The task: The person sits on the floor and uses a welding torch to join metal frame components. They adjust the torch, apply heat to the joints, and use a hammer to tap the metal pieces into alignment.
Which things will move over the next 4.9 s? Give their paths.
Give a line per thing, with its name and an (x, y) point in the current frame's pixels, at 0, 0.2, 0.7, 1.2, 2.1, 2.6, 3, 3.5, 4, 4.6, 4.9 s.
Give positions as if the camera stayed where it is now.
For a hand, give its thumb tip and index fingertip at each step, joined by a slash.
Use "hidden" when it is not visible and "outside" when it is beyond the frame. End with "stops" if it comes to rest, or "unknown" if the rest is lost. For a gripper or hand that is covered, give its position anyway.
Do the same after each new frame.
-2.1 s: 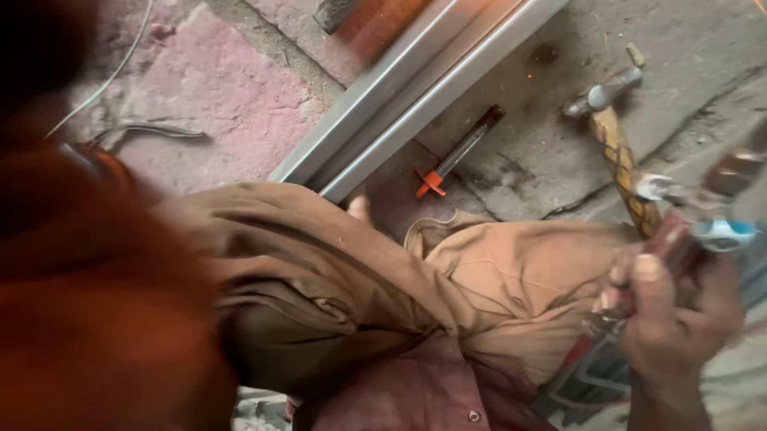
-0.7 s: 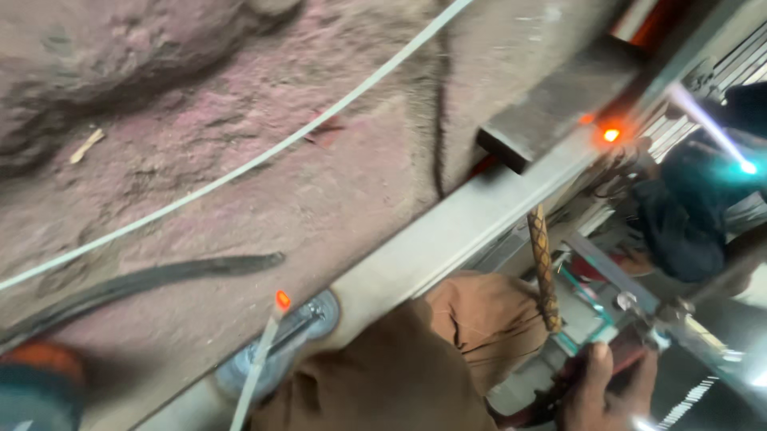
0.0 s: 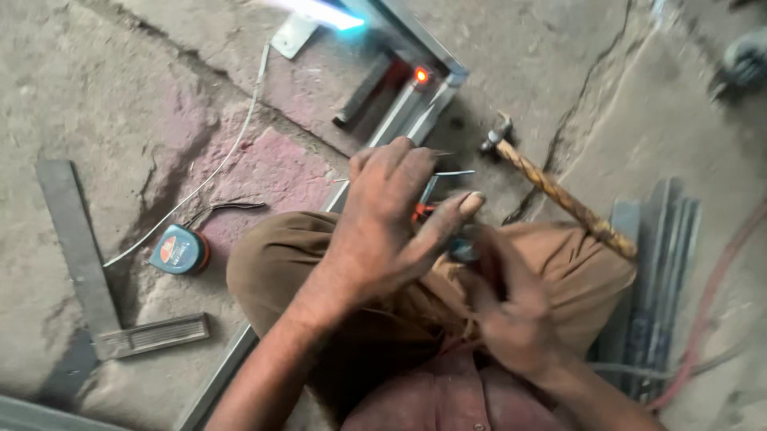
gas welding torch: (453, 221) (432, 202) (420, 204) (419, 197) (422, 197) (504, 199) (508, 182) stops
hammer with patterned wooden handle: (554, 192) (554, 192) (505, 134) hidden hidden (573, 144) stops
short thin filler rod: (448, 174) (438, 174) (414, 174) (394, 173) (397, 168) (523, 144) (502, 145) (382, 69) (396, 74) (395, 75) (403, 73)
left hand: (455, 203)/(434, 172) (440, 189)/(427, 189) (420, 184)/(410, 187) (429, 184)/(416, 184) (429, 180)/(417, 179) (533, 162)/(512, 154) (499, 152)/(489, 144) (402, 71)/(401, 65) (416, 77)/(411, 69) (417, 73)/(413, 73) (421, 72)/(414, 73)
right hand: (471, 275)/(479, 230) (482, 242)/(487, 190) (503, 164)/(511, 131) (471, 169)/(471, 141) (511, 184)/(523, 156) (511, 234)/(494, 223) (513, 210)/(502, 218) (505, 209)/(496, 219) stops

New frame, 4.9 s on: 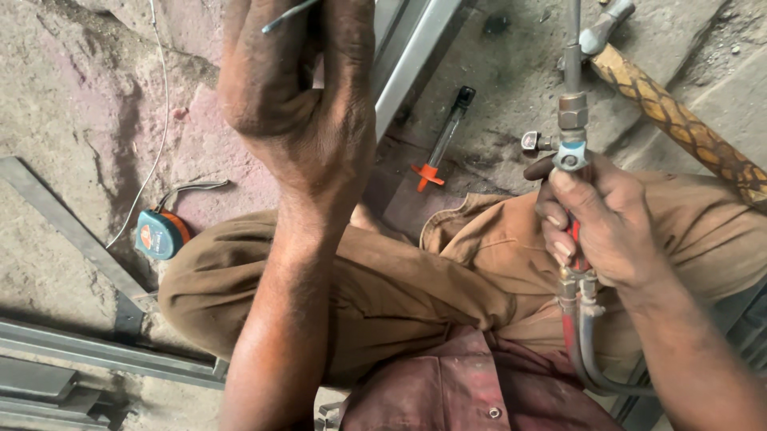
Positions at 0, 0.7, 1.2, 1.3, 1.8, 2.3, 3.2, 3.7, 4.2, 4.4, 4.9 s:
gas welding torch: (573, 122) (570, 123) (566, 121) (569, 120) (561, 121) (562, 119) (564, 120) (553, 117) (604, 83) (588, 113) (565, 119)
short thin filler rod: (309, 4) outside outside outside outside outside outside hidden hidden hidden outside
right hand: (561, 176)/(550, 178) (553, 177)/(540, 176) (553, 175)/(547, 181) (552, 174)/(546, 182) (550, 173)/(540, 179) (548, 172)/(538, 176) (547, 174)/(534, 169) (551, 156)/(540, 155) (581, 129)/(566, 130) (580, 167)/(564, 166) (553, 174)/(530, 167)

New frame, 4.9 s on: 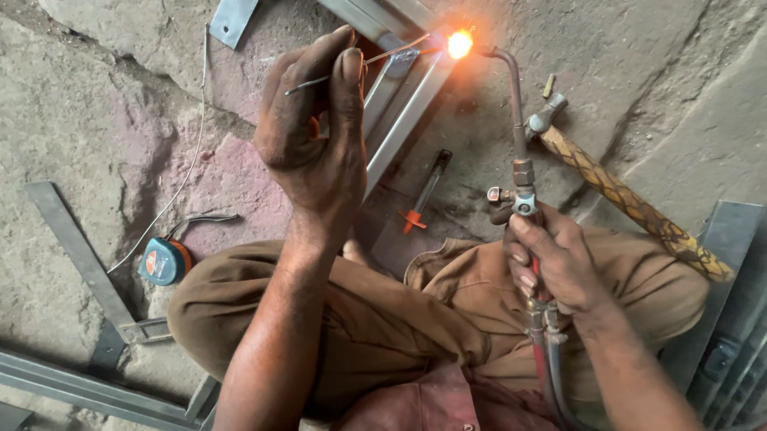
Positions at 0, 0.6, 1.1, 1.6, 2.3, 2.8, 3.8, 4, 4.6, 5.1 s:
gas welding torch: (524, 180) (521, 178) (522, 175) (575, 182) (537, 248) (544, 276) (474, 242) (471, 260) (471, 250) (468, 248)
short thin filler rod: (357, 65) (358, 64) (358, 65) (483, 138) (488, 199) (495, 216) (415, 69) stops
left hand: (349, 59)/(343, 41) (352, 61)/(343, 38) (354, 60)/(348, 42) (487, 188)/(522, 151) (485, 252)/(504, 226) (497, 266)/(514, 252) (411, 74)/(420, 32) (420, 91)/(421, 48) (407, 81)/(406, 47) (410, 74)/(406, 46)
right hand: (516, 223)/(498, 218) (513, 222)/(499, 219) (512, 220)/(496, 220) (564, 229)/(543, 230) (507, 272)/(479, 271) (505, 286)/(478, 287) (499, 285)/(480, 274) (501, 302)/(473, 283) (501, 281)/(474, 260) (494, 284)/(475, 281)

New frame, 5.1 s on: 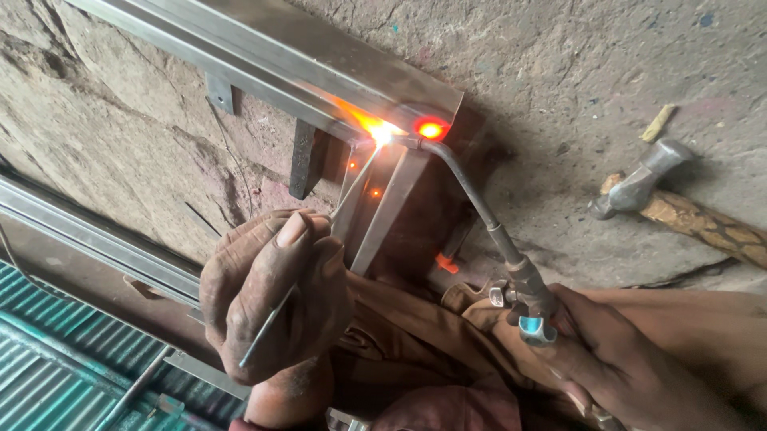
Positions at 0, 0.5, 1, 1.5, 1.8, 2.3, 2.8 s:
gas welding torch: (527, 284) (523, 283) (523, 282) (520, 279) (520, 288) (513, 280) (518, 265)
short thin filler rod: (314, 245) (312, 247) (312, 247) (300, 249) (292, 259) (285, 270) (293, 307)
left hand: (326, 232)/(295, 227) (327, 232)/(290, 228) (328, 235)/(290, 228) (303, 232)/(271, 229) (289, 262)/(252, 250) (274, 294)/(239, 266) (323, 296)/(313, 295)
right hand: (539, 344)/(528, 322) (536, 341)/(528, 329) (533, 343)/(523, 320) (529, 339)/(522, 314) (526, 344)/(526, 320) (538, 357)/(522, 326) (533, 331)/(511, 282)

